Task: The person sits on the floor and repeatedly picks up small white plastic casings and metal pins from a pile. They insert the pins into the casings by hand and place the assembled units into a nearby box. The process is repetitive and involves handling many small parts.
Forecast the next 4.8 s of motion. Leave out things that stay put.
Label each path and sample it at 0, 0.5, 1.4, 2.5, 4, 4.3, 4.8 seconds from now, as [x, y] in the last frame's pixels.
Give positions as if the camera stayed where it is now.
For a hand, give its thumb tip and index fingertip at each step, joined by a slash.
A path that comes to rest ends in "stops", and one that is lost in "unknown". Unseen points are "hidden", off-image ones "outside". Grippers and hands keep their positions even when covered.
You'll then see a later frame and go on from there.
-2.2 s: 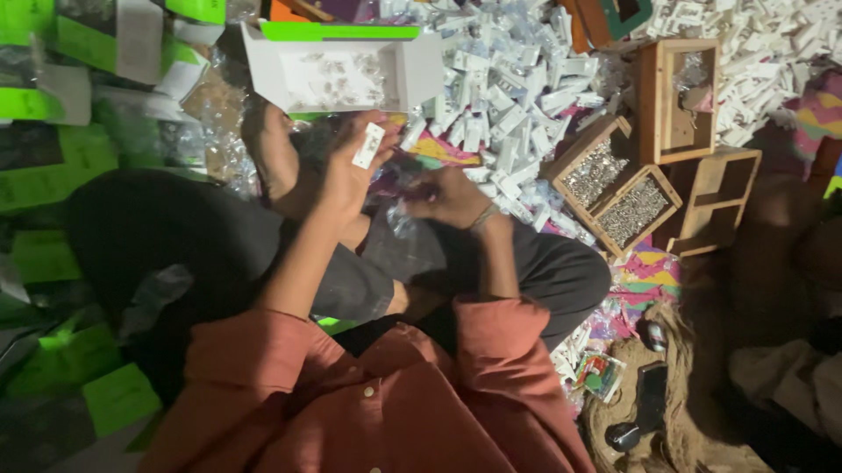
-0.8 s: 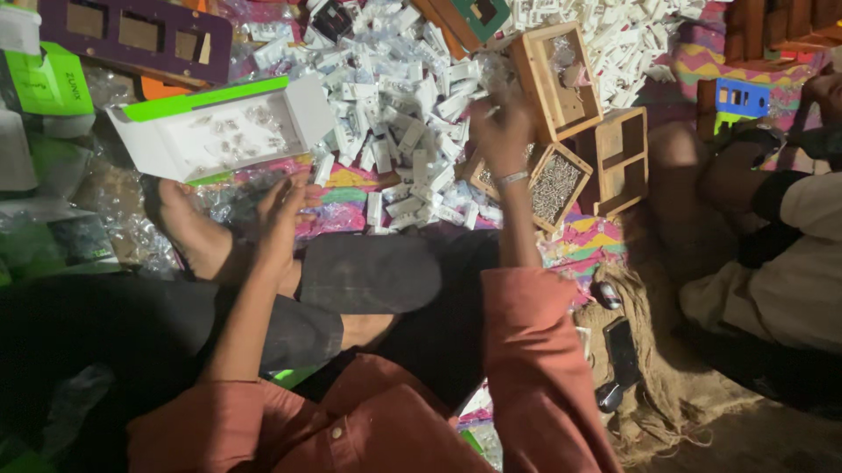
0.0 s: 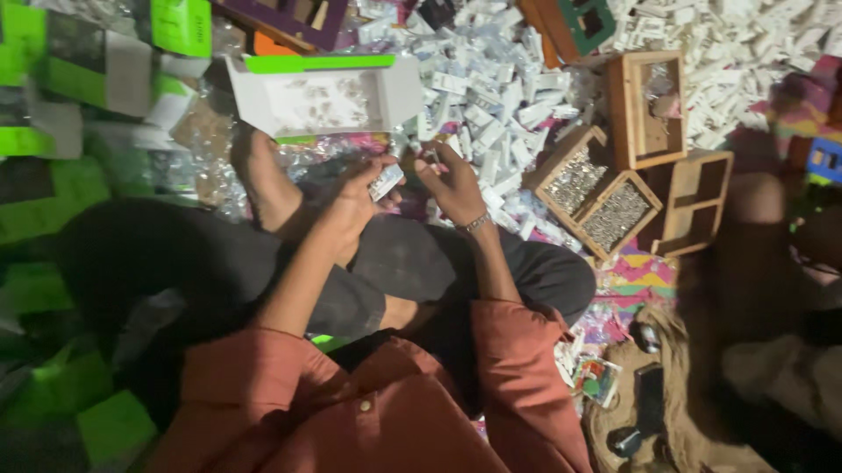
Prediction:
white plastic casing: [385, 181] [374, 167] [363, 167] [365, 175] [357, 174] [370, 179] [378, 174]
left hand: [376, 162]/[395, 161] [371, 160]/[381, 153] [356, 156]/[374, 156] [355, 161]/[380, 167] [363, 164]/[361, 161] [365, 172]/[354, 155] [386, 184]/[389, 168]
right hand: [416, 167]/[424, 145] [396, 187]/[393, 176] [390, 189]/[387, 179] [377, 184]/[376, 180] [374, 172]/[378, 174] [378, 164]/[378, 170] [409, 147]/[403, 155]

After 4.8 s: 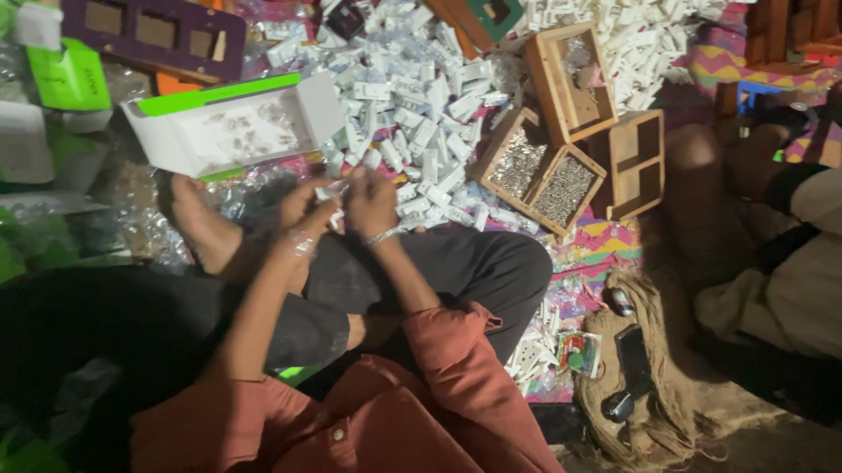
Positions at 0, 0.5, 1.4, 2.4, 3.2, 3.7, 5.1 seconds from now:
white plastic casing: [329, 192] [312, 202] [299, 202] hidden hidden hidden hidden
left hand: [338, 200]/[339, 184] [319, 190]/[325, 171] [266, 166]/[298, 172] [313, 189]/[321, 187] [321, 183]/[327, 182] [280, 169]/[303, 174] [309, 186]/[315, 177]
right hand: [353, 159]/[350, 169] [366, 158]/[367, 154] [310, 164]/[310, 143] [363, 171]/[370, 128] [332, 170]/[340, 139] [338, 196]/[338, 185] [324, 192]/[327, 194]

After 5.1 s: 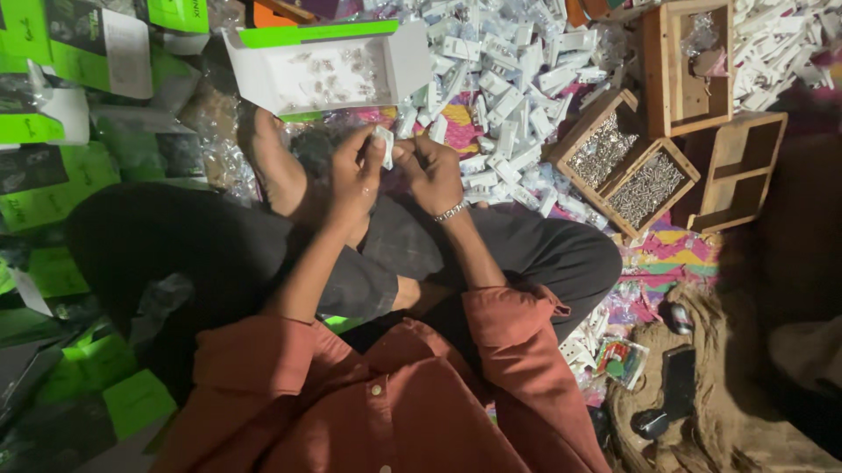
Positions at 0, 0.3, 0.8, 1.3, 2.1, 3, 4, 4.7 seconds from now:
white plastic casing: [383, 145] [387, 147] [384, 148] [382, 137] [383, 143] [370, 146] [403, 156] [376, 132]
left hand: [383, 143]/[389, 135] [388, 141]/[389, 135] [376, 134]/[388, 136] [378, 136]/[380, 129] [385, 143]/[383, 142] [366, 136]/[377, 121] [401, 162]/[408, 145] [381, 138]/[391, 132]
right hand: [395, 151]/[397, 154] [399, 137]/[397, 144] [395, 139]/[396, 144] [396, 151]/[395, 148] [397, 155]/[396, 150] [401, 132]/[396, 131] [447, 110]/[434, 126] [417, 121]/[412, 121]

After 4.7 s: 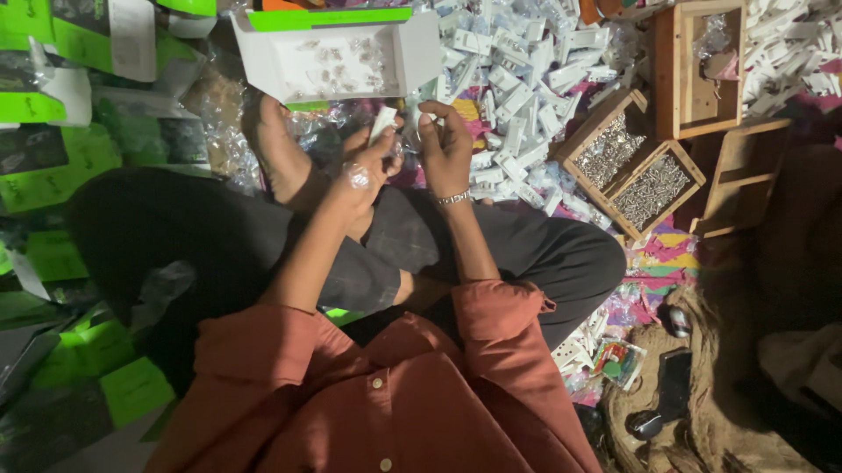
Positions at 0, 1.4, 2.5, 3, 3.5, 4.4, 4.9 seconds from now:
white plastic casing: [383, 125] [378, 123] [359, 118] [344, 125] [353, 126] [650, 33] hidden
thin metal tool: [435, 121] [386, 152] [380, 161] [370, 160] hidden hidden hidden
left hand: [388, 132]/[397, 125] [366, 119]/[389, 115] [342, 115]/[372, 123] [326, 115]/[358, 123] [332, 119]/[346, 129] [373, 123]/[395, 139] [402, 141]/[397, 110]
right hand: [426, 115]/[420, 115] [389, 169]/[389, 152] [378, 172]/[385, 165] [369, 172]/[368, 153] [393, 121]/[401, 98] [622, 72]/[653, 66] [439, 169]/[450, 133]

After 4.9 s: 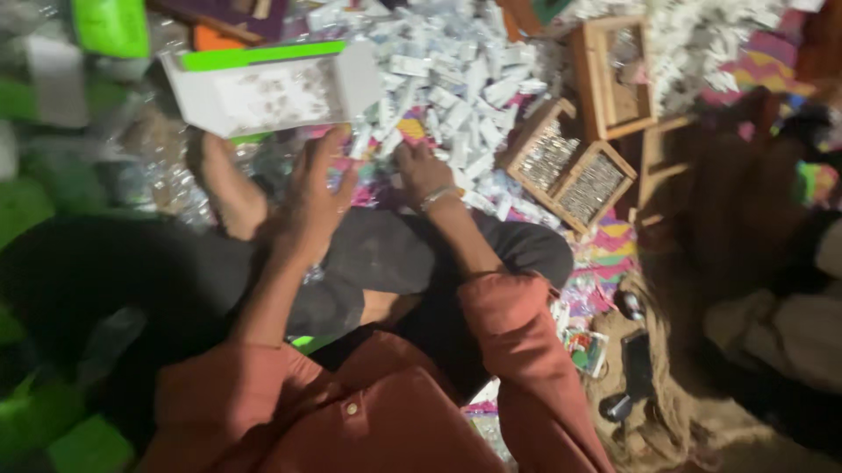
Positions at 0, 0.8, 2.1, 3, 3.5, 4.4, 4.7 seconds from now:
white plastic casing: hidden [355, 189] [328, 194] [346, 166] [343, 163] [356, 171] [348, 166]
left hand: [350, 164]/[343, 134] [349, 158]/[367, 160] [306, 156]/[328, 177] [358, 173]/[351, 173] [343, 165]/[342, 149] [357, 177]/[355, 173] [349, 176]/[347, 162]
right hand: [394, 187]/[400, 151] [383, 173]/[377, 146] [339, 202]/[340, 210] [361, 187]/[365, 178] [363, 174]/[371, 181] [368, 180]/[369, 173] [362, 176]/[369, 171]

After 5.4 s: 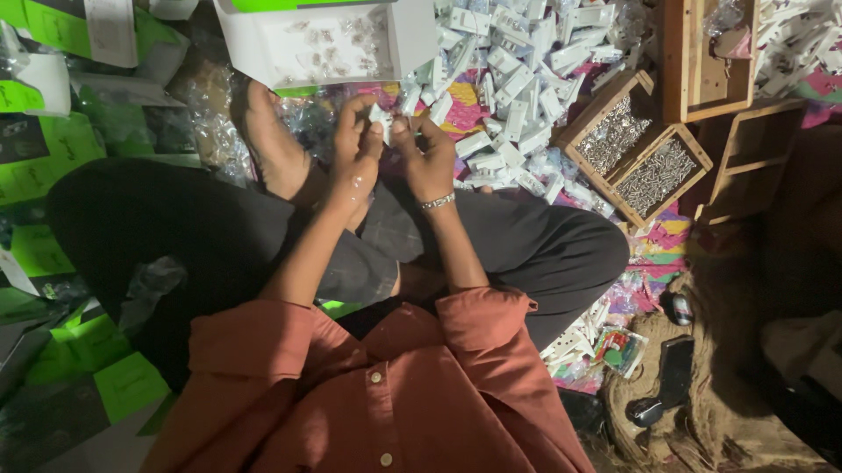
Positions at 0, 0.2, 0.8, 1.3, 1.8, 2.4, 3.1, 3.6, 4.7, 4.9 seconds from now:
white plastic casing: [382, 122] [388, 123] [355, 114] [375, 118] [366, 117] [371, 113] [387, 121] [374, 112] stops
left hand: [376, 123]/[372, 100] [386, 126]/[376, 101] [365, 114]/[350, 94] [386, 126]/[378, 113] [370, 108]/[369, 96] [376, 112]/[370, 105] [393, 130]/[392, 109] [375, 110]/[368, 91] [383, 117]/[373, 107] [375, 117]/[378, 103]
right hand: [396, 122]/[396, 129] [407, 113]/[409, 126] [446, 98]/[439, 109] [389, 139]/[397, 129] [434, 127]/[436, 131] [381, 129]/[393, 126] [408, 100]/[399, 105] [416, 96]/[416, 83] [399, 117]/[390, 103] [397, 116]/[390, 105]

